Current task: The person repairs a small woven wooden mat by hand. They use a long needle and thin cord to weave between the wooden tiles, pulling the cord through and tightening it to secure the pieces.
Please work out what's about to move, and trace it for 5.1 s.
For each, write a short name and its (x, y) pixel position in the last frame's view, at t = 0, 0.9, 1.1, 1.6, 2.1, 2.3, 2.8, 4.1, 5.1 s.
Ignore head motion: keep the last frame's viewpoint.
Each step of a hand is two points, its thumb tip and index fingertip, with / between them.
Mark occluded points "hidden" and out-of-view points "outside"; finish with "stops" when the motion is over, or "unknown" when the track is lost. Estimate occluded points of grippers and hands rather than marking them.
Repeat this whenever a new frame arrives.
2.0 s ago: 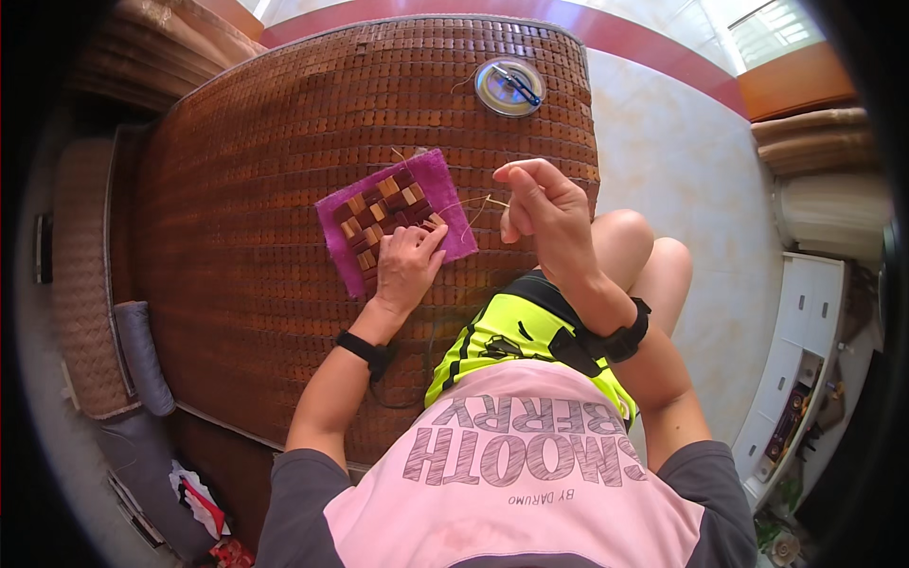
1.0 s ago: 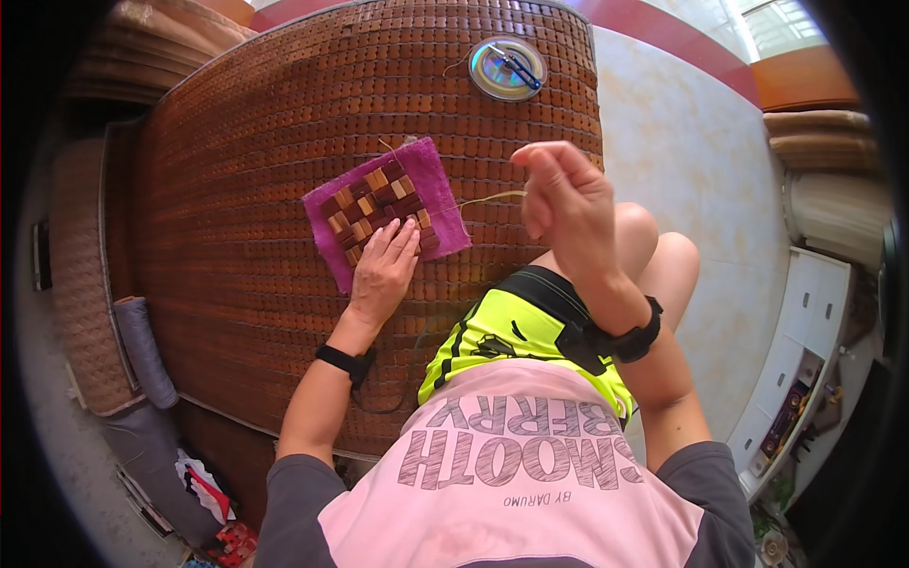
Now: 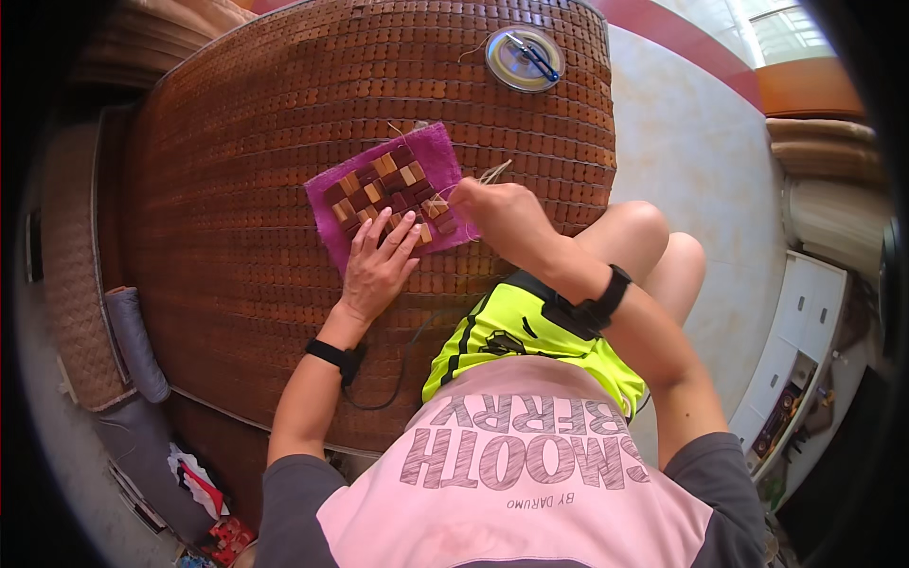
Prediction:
long needle: (446, 190) (427, 205) (425, 207) (420, 213) (401, 213) (398, 216) (390, 222) hidden hidden
thin tan cord: (493, 173) (479, 170) (476, 171) (475, 167) (470, 167) (467, 174) (459, 175) (441, 217) (569, 168)
left hand: (411, 258)/(414, 226) (406, 263)/(414, 229) (401, 259)/(405, 228) (395, 244)/(387, 225) (394, 231)/(388, 228) (388, 226)/(386, 227) (364, 216)/(377, 221) (402, 253)/(406, 228) (400, 254)/(407, 232)
right hand: (462, 204)/(459, 197) (442, 222)/(440, 210) (436, 221)/(439, 211) (442, 219)/(439, 211) (415, 220)/(418, 210) (403, 229)/(406, 223) (400, 217)/(402, 212) (469, 167)/(468, 161) (773, 137)/(767, 130)

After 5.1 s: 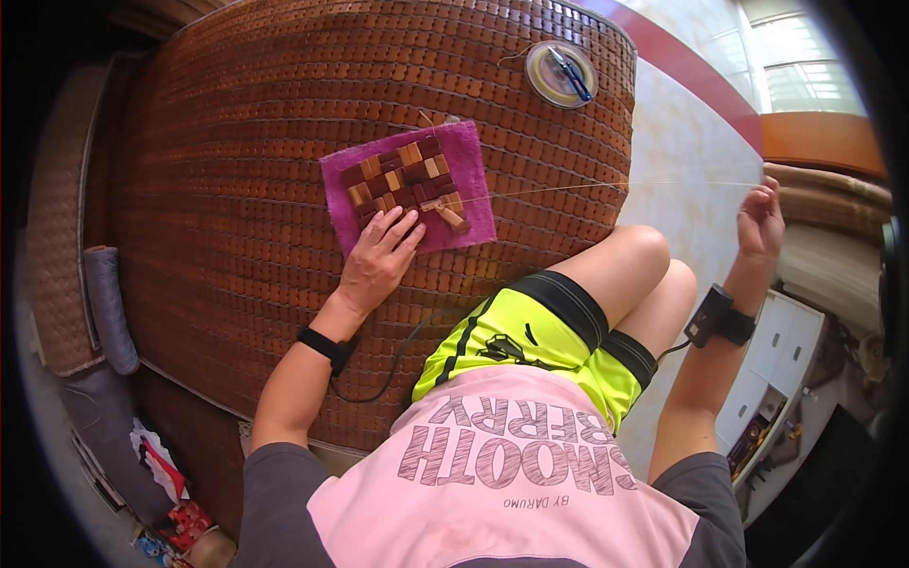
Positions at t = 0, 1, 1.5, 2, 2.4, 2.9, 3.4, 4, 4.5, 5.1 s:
thin tan cord: (582, 186) (518, 170) (518, 170) (509, 173) (505, 180) (500, 183) (402, 227) (527, 209) (491, 224) (508, 186)
left hand: (409, 247)/(421, 226) (396, 250)/(407, 228) (393, 238)/(393, 221) (394, 235)/(389, 217) (390, 230)/(390, 216) (390, 229)/(383, 208) (391, 240)/(391, 230) (391, 247)/(408, 228) (343, 237)/(344, 226) (399, 260)/(405, 233)
right hand: (777, 185)/(773, 178) (450, 226)/(446, 218) (442, 222)/(444, 211) (431, 223)/(433, 214) (422, 216)/(422, 211) (403, 229)/(399, 220) (398, 175)/(399, 176) (748, 188)/(733, 172) (559, 171)/(557, 158) (448, 209)/(450, 203)

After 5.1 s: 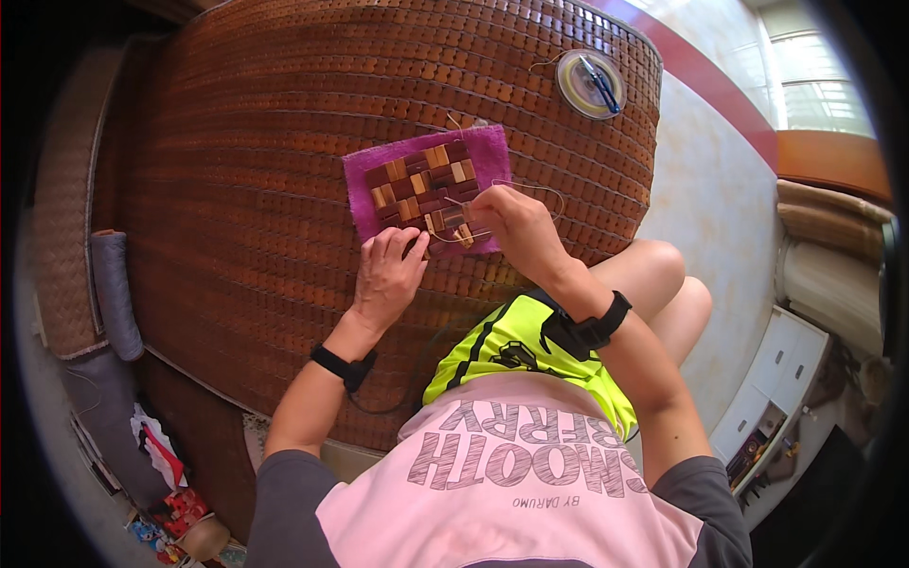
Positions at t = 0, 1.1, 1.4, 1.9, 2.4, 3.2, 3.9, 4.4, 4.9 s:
thin tan cord: (537, 195) (533, 198) (533, 198) (534, 198) (524, 197) (521, 194) (435, 252) (541, 200) (460, 234)
left hand: (420, 261)/(428, 234) (400, 256)/(409, 235) (400, 258)/(408, 235) (398, 254)/(404, 236) (396, 252)/(398, 235) (389, 241)/(386, 238) (413, 253)/(418, 235) (411, 255)/(413, 232) (371, 239)/(375, 232)
right hand: (476, 214)/(478, 208) (455, 240)/(451, 234) (457, 242)/(451, 232) (456, 241)/(453, 230) (437, 238)/(433, 231) (408, 242)/(405, 234) (419, 177)/(422, 175) (729, 161)/(715, 149) (512, 194)/(505, 187)

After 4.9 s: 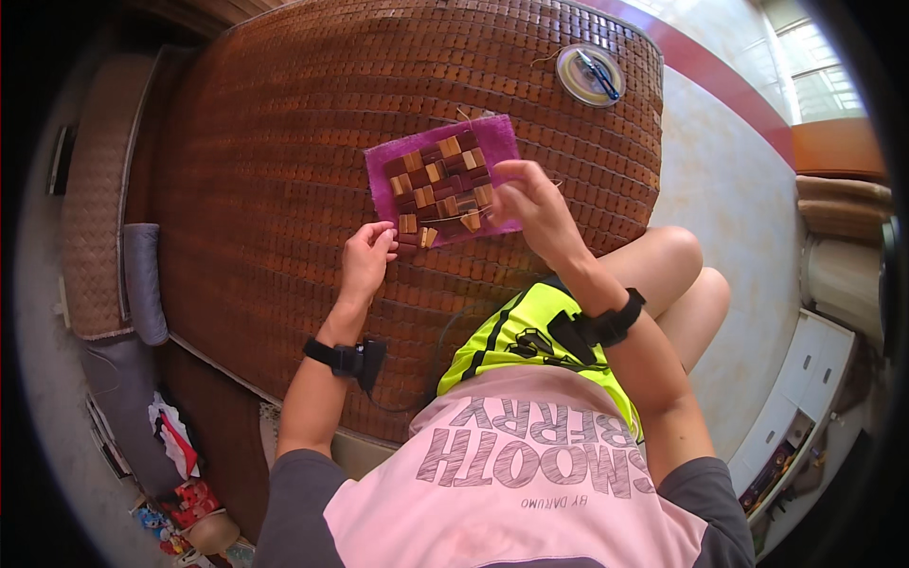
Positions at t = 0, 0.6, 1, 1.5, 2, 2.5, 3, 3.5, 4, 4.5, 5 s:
long needle: hidden (541, 153) (570, 146) (567, 141) (567, 154) (585, 135) (519, 169) (465, 200) (424, 226) stops
thin tan cord: (466, 214) (536, 187) (536, 199) (538, 192) (540, 197) (529, 181) (468, 194) stops
left hand: (387, 230)/(391, 225) (513, 207)/(513, 196) (521, 230)/(517, 227) (515, 223)/(513, 213) (520, 200)/(531, 199) (464, 242)/(469, 245) (391, 230)/(391, 223) (398, 230)/(392, 222) (395, 242)/(395, 224) stops
right hand: (512, 174)/(507, 170) (558, 165)/(545, 159) (558, 165)/(550, 157) (562, 154)/(552, 149) (550, 166)/(545, 161) (569, 144)/(558, 148) (451, 240)/(447, 233) stops

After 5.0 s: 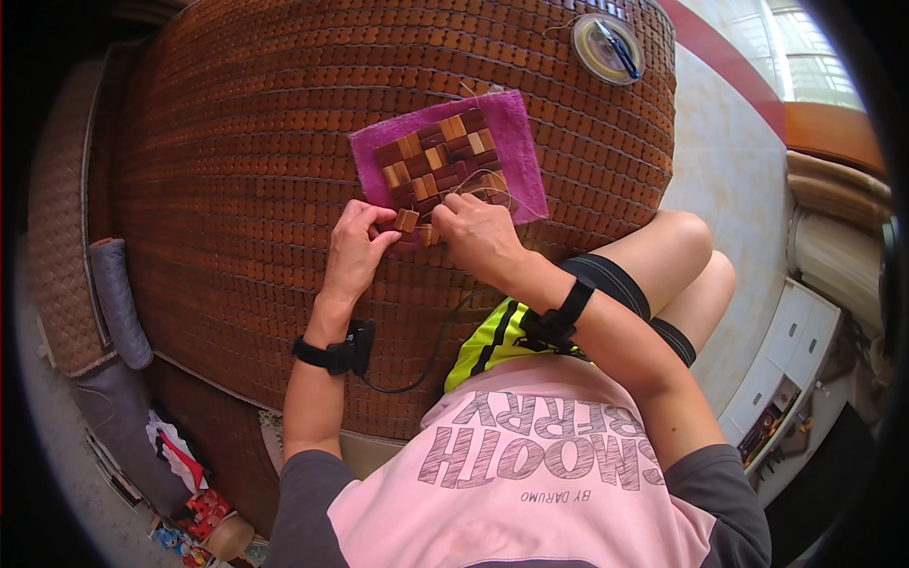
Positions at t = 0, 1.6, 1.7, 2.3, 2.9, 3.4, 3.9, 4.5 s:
right hand: (449, 230)/(446, 222) (451, 231)/(446, 225) (452, 231)/(445, 223) (450, 227)/(446, 222) (447, 224)/(447, 225) (431, 226)/(434, 220) (431, 224)/(427, 211) (406, 239)/(405, 222)

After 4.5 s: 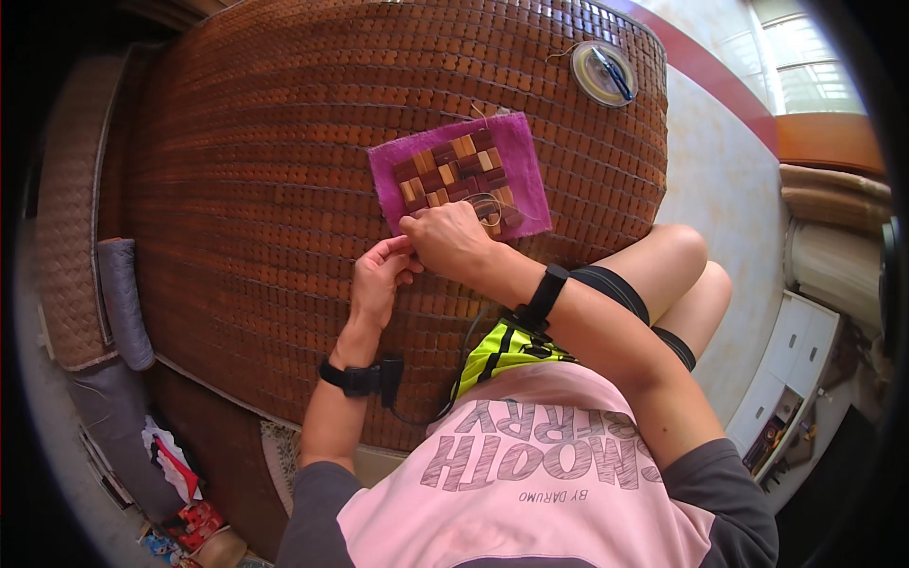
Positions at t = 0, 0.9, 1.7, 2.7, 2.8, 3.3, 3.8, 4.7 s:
small woven wooden tile mat: (454, 182) (451, 183) (454, 190) (448, 234) (448, 234) (467, 210) (485, 193) (488, 207)
purple cloth: (460, 183) (460, 183) (469, 186) (470, 201) stops
long needle: hidden (287, 428) (639, 212) (700, 162) (695, 164) (527, 229) (540, 204) (563, 158)
thin tan cord: (486, 210) (359, 312) (574, 255) (605, 186) (602, 170) (559, 181) (611, 176) (600, 155)
left hand: (402, 242)/(413, 242) (411, 227)/(417, 228) (497, 158)/(524, 156) (370, 247)/(361, 257) (382, 205)/(377, 206) (504, 141)/(498, 134) (518, 202)/(535, 157) (529, 164)/(530, 151)
right hand: (417, 250)/(417, 234) (309, 431)/(311, 414) (638, 221)/(624, 224) (700, 169)/(688, 167) (689, 170)/(678, 169) (536, 233)/(544, 222) (660, 196)/(656, 181) (578, 165)/(577, 162)

